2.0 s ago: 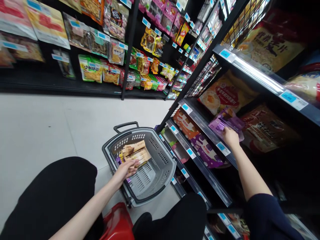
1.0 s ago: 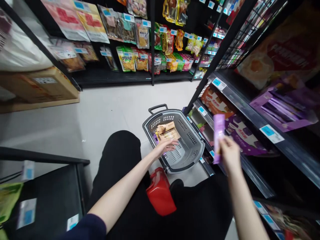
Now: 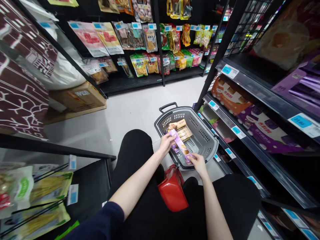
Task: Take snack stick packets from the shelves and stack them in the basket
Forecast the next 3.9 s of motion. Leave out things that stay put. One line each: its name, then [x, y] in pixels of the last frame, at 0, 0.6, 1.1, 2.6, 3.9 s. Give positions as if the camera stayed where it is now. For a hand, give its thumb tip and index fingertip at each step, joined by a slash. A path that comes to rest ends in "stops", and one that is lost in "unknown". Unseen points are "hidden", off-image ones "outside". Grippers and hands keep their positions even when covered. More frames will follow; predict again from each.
purple snack stick packet: [181, 145] [185, 144] [191, 150] [187, 146] hidden
left hand: [178, 136]/[177, 134] [174, 131]/[177, 134] [184, 145]/[183, 142] [175, 137]/[178, 134] [161, 130]/[163, 129]
right hand: [187, 157]/[187, 156] [196, 152]/[195, 150] [198, 156]/[199, 152] [199, 154]/[200, 151] [188, 150]/[189, 150]

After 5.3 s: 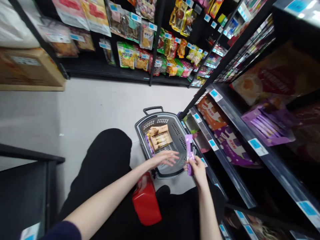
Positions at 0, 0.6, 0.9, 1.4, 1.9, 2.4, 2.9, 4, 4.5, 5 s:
purple snack stick packet: [190, 154] [171, 172] [169, 166] [168, 160] [169, 161] [171, 160] [171, 181] [170, 159] [171, 169] [172, 172]
left hand: [175, 155]/[178, 154] [176, 163]/[173, 163] [171, 152]/[168, 151] [166, 146]/[165, 146] [164, 143]/[164, 144] [165, 145]/[166, 144] [176, 165]/[178, 164] [164, 143]/[167, 143] [171, 155]/[172, 153] [175, 160]/[176, 158]
right hand: [191, 158]/[191, 159] [169, 167]/[168, 167] [167, 172]/[167, 172] [170, 175]/[169, 174] [171, 175]/[169, 172] [176, 170]/[175, 162] [170, 169]/[168, 168] [176, 171]/[175, 168] [173, 176]/[172, 172] [169, 169]/[167, 170]

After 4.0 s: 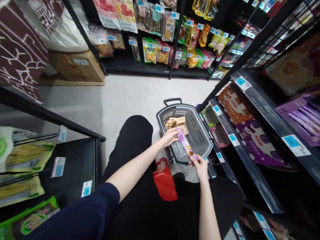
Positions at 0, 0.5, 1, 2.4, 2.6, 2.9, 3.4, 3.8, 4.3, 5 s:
purple snack stick packet: [186, 145] [187, 154] [187, 157] [184, 148] [182, 146] [172, 139] hidden hidden hidden hidden
purple snack stick packet: hidden hidden hidden hidden hidden hidden hidden [318, 107] outside [185, 149]
left hand: [181, 130]/[184, 130] [187, 142]/[188, 140] [191, 146]/[192, 145] [176, 136]/[180, 132] [172, 128]/[172, 124] [171, 126]/[171, 124] [178, 126]/[179, 125] [178, 126]/[178, 125] [184, 130]/[185, 131] [190, 146]/[187, 145]
right hand: [191, 157]/[190, 154] [189, 161]/[188, 157] [184, 154]/[183, 155] [193, 160]/[192, 157] [186, 153]/[185, 153] [182, 142]/[182, 140] [315, 116]/[319, 112] [316, 116]/[319, 114] [294, 123]/[287, 124] [182, 152]/[182, 152]

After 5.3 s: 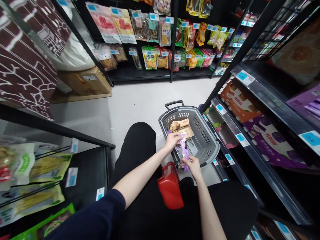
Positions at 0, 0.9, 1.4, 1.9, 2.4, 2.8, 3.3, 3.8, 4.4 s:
purple snack stick packet: [185, 152] [189, 144] [190, 152] [187, 152] [186, 143] [201, 148] [210, 151] [202, 151] [200, 154]
left hand: [185, 137]/[184, 137] [180, 129]/[183, 131] [190, 143]/[193, 143] [190, 142]/[191, 143] [182, 132]/[183, 132] [189, 146]/[190, 145] [193, 157]/[195, 157] [191, 141]/[190, 147] [189, 145]/[190, 142]
right hand: [183, 159]/[183, 159] [199, 153]/[198, 151] [192, 159]/[192, 158] [184, 158]/[184, 157] [191, 155]/[190, 155] [218, 148]/[214, 151] [229, 144]/[227, 153] [219, 161]/[215, 163] [211, 162]/[213, 159]

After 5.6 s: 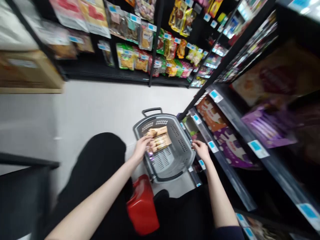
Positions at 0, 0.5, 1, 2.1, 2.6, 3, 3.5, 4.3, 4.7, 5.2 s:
purple snack stick packet: hidden [265, 118] [315, 110] [162, 166] [164, 160] [163, 162] [169, 175] [167, 159] [165, 158] [185, 167]
left hand: [153, 140]/[153, 138] [157, 141]/[158, 139] [159, 142]/[159, 140] [164, 147]/[167, 148] [158, 142]/[160, 142] [165, 151]/[166, 148] [173, 163]/[177, 164] [165, 148]/[166, 145] [162, 147]/[166, 143] [173, 176]/[176, 173]
right hand: [194, 143]/[193, 143] [263, 125]/[267, 121] [316, 109]/[298, 107] [161, 175]/[160, 173] [167, 171]/[166, 169] [165, 173]/[165, 168] [168, 169]/[166, 167] [171, 170]/[172, 165] [171, 169]/[172, 166] [198, 162]/[199, 158]

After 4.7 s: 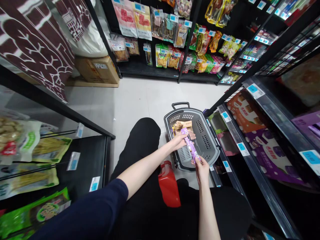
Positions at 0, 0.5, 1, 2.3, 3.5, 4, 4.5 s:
purple snack stick packet: [190, 145] [210, 157] [211, 158] [192, 152] hidden hidden hidden
left hand: [189, 135]/[192, 132] [198, 163]/[200, 161] [197, 163]/[198, 161] [187, 137]/[187, 132] [187, 131]/[188, 129] [187, 131]/[187, 130] [191, 136]/[191, 135]
right hand: [195, 157]/[195, 155] [225, 154]/[226, 152] [226, 155]/[227, 154] [198, 166]/[197, 164] outside outside outside

